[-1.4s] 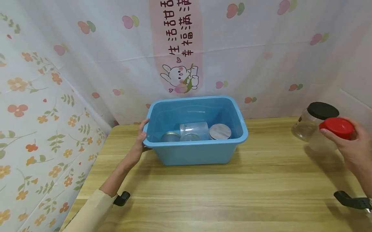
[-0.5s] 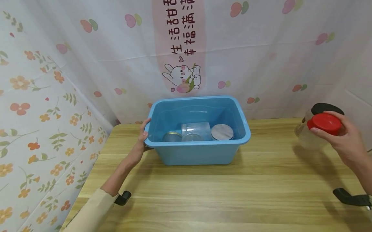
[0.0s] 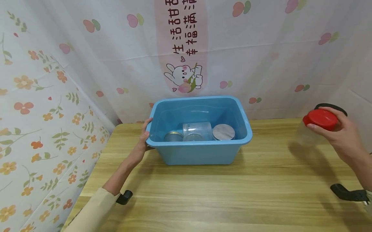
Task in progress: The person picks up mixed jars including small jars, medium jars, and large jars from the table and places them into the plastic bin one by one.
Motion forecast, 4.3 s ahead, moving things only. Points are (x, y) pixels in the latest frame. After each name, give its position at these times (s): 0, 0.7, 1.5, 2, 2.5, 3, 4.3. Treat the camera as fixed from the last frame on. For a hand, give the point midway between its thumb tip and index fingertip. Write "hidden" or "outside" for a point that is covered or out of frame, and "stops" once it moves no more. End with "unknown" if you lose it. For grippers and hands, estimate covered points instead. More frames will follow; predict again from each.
clear jar with red lid: (314, 127) (305, 122) (294, 116) (284, 112) (273, 110) (263, 108) (240, 99)
right hand: (320, 118) (310, 112) (299, 107) (287, 102) (276, 100) (266, 97) (230, 99)

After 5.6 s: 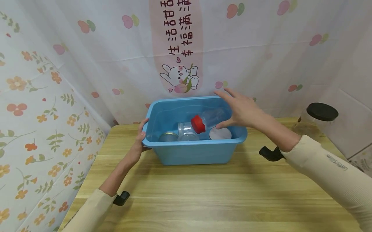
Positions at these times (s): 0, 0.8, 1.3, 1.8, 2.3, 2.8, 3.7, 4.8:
right hand: (218, 110) (255, 102) (274, 106) (293, 106) (307, 107) (324, 106) (329, 110) (327, 105)

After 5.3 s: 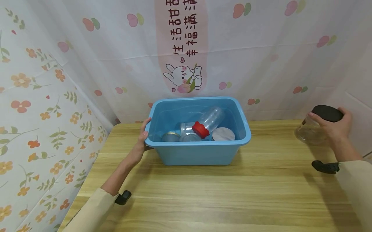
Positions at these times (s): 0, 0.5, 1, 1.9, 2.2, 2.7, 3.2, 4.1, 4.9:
large clear jar with black lid: (316, 125) (317, 125) (321, 125) (318, 120) (317, 117) (315, 115) (313, 112) (306, 108) (295, 105)
right hand: (331, 110) (330, 113) (332, 112) (326, 107) (324, 106) (323, 102) (320, 99) (314, 95) (301, 93)

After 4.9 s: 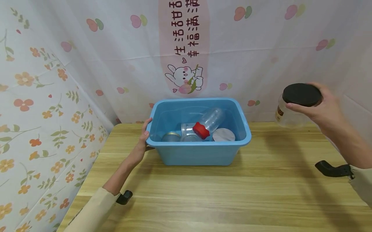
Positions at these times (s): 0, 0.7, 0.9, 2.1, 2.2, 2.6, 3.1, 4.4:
large clear jar with black lid: (295, 106) (283, 105) (280, 104) (260, 100) (258, 100) (249, 98) (240, 98) (227, 121)
right hand: (300, 94) (287, 96) (283, 95) (260, 90) (257, 90) (240, 94) (224, 101) (213, 113)

